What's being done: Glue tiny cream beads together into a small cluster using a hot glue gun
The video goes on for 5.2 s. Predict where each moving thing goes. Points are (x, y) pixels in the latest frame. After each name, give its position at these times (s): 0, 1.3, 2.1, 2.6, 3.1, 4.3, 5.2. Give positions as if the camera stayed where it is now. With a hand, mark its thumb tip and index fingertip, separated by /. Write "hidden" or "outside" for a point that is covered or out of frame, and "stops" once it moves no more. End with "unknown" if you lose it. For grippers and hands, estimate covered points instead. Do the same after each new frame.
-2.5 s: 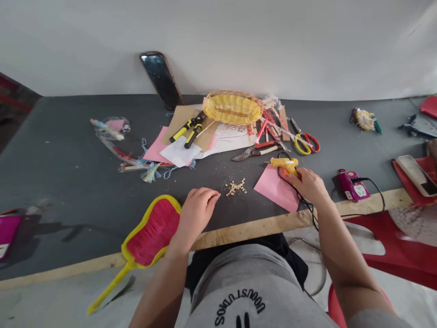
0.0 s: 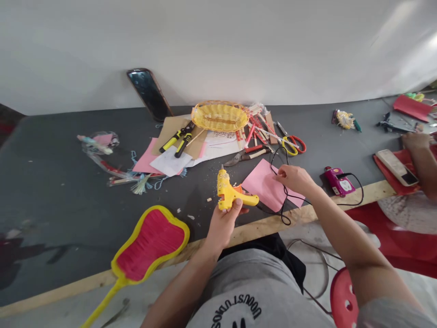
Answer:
yellow hot glue gun: (228, 193) (205, 189) (203, 190) (136, 193) (224, 190) (258, 170) (240, 187)
left hand: (242, 198)/(244, 195) (220, 193)/(222, 183) (217, 193)/(219, 186) (151, 191)/(159, 184) (237, 193)/(239, 190) (220, 198)/(219, 203) (217, 194)/(219, 193)
right hand: (276, 175)/(279, 177) (311, 154)/(310, 158) (302, 173)/(296, 171) (388, 134)/(380, 128) (354, 116)/(355, 112) (264, 182)/(262, 189) (249, 200)/(246, 191)

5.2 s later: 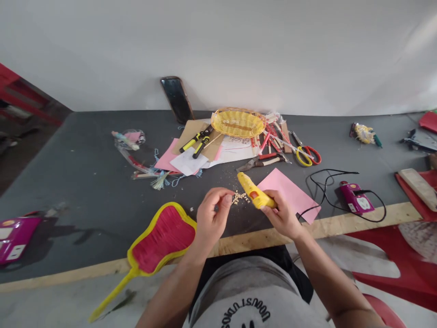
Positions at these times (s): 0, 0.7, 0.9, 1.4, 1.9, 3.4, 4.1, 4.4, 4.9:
yellow hot glue gun: (254, 192) (254, 199) (278, 191) (297, 179) (363, 177) (270, 166) (265, 176) (261, 178) (256, 179)
notched pink paper sheet: (290, 195) (290, 195) (290, 195) (287, 202) (288, 195) (293, 222) stops
left hand: (233, 197)/(234, 196) (259, 217)/(257, 206) (232, 206)/(233, 200) (272, 230)/(278, 218) (277, 221)/(274, 204) (243, 189)/(245, 190) (229, 175)/(224, 176) (230, 176)/(227, 177) (231, 177)/(229, 177)
right hand: (262, 206)/(260, 197) (266, 208)/(258, 191) (275, 201)/(272, 191) (291, 185)/(284, 184) (350, 185)/(339, 181) (273, 167)/(261, 174) (265, 179)/(255, 180) (264, 185)/(254, 190) (260, 190)/(253, 199)

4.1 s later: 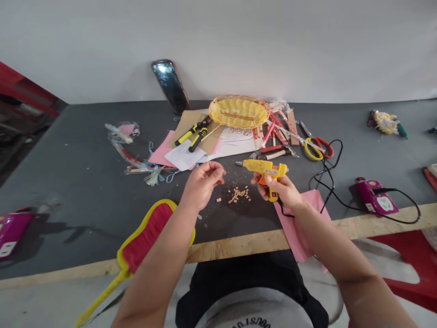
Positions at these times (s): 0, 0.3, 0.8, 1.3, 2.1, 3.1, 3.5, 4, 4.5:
yellow hot glue gun: (268, 170) (266, 175) (261, 179) (262, 179) (262, 179) (261, 180) (270, 170) (274, 159) (273, 158)
tiny cream bead: (223, 172) (226, 173) (226, 173) (227, 174) (227, 174) (227, 174) (223, 171) (220, 170) (215, 167)
left hand: (226, 169)/(221, 171) (227, 170)/(224, 172) (227, 171)/(226, 172) (227, 171)/(227, 172) (228, 172)/(227, 172) (227, 171)/(226, 172) (223, 168)/(222, 167) (220, 168)/(217, 167) (215, 165)/(213, 164)
right hand: (267, 174)/(256, 175) (267, 182)/(255, 187) (261, 187)/(254, 197) (260, 186)/(258, 196) (259, 187)/(259, 194) (259, 188)/(261, 200) (274, 172)/(264, 181) (272, 161)/(281, 153) (233, 196)/(229, 194)

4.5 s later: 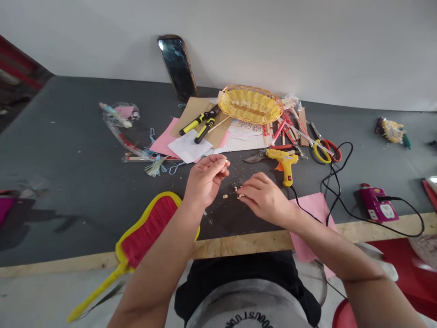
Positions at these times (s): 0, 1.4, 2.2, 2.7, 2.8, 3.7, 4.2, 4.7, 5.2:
tiny cream bead: (227, 163) (246, 177) (247, 177) (247, 178) (247, 179) (247, 179) (248, 181) stops
tiny cream bead: (238, 191) (252, 177) (251, 180) (251, 179) (251, 179) (250, 179) (250, 181) stops
left hand: (229, 161)/(225, 160) (248, 176)/(245, 175) (248, 176)/(245, 176) (248, 178)/(246, 177) (248, 178)/(246, 177) (250, 179)/(246, 174) (252, 181)/(246, 176) (251, 180)/(245, 175) (251, 181)/(249, 182)
right hand: (242, 194)/(237, 192) (250, 182)/(250, 174) (253, 184)/(253, 174) (253, 182)/(253, 172) (254, 182)/(253, 171) (249, 185)/(249, 176) (248, 184)/(250, 182) (247, 186)/(250, 181) (251, 183)/(251, 182)

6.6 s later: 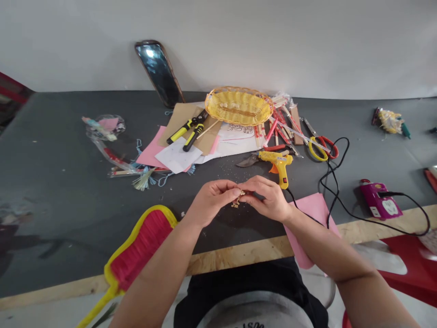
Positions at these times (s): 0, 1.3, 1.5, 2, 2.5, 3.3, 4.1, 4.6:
tiny cream bead: (242, 192) (241, 193) (240, 191) (234, 186) (228, 181) (217, 173) (227, 183) (228, 186)
tiny cream bead: (243, 193) (243, 193) (241, 191) (235, 186) (230, 181) (218, 174) (229, 184) (230, 187)
left hand: (242, 191)/(243, 193) (243, 195)/(242, 196) (242, 193)/(243, 193) (237, 187)/(238, 188) (233, 183)/(231, 181) (222, 173)/(218, 173) (233, 181)/(233, 180) (230, 182)/(235, 184)
right hand: (240, 199)/(237, 189) (241, 198)/(239, 193) (242, 196)/(239, 188) (261, 176)/(261, 191) (264, 172)/(265, 181) (266, 172)/(265, 189) (287, 182)/(288, 177) (280, 172)/(290, 180)

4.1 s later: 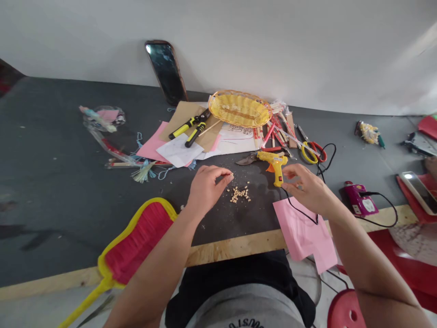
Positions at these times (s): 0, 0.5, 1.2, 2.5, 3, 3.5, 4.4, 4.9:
yellow hot glue gun: (275, 161) (275, 161) (272, 160) (268, 171) stops
tiny cream bead: hidden hidden (226, 186) (230, 172) (230, 173) (230, 174) (230, 173) (228, 171)
left hand: (233, 176)/(232, 175) (229, 179)/(233, 180) (225, 185)/(227, 185) (231, 173)/(228, 170) (232, 174)/(227, 172) (232, 175)/(227, 173) (232, 175)/(227, 173) (230, 173)/(225, 171)
right hand: (283, 178)/(284, 175) (275, 172)/(284, 179) (273, 172)/(269, 170) (276, 176)/(264, 186) (274, 178)/(264, 190) (273, 178)/(265, 191) (272, 179)/(265, 191) (278, 175)/(266, 186)

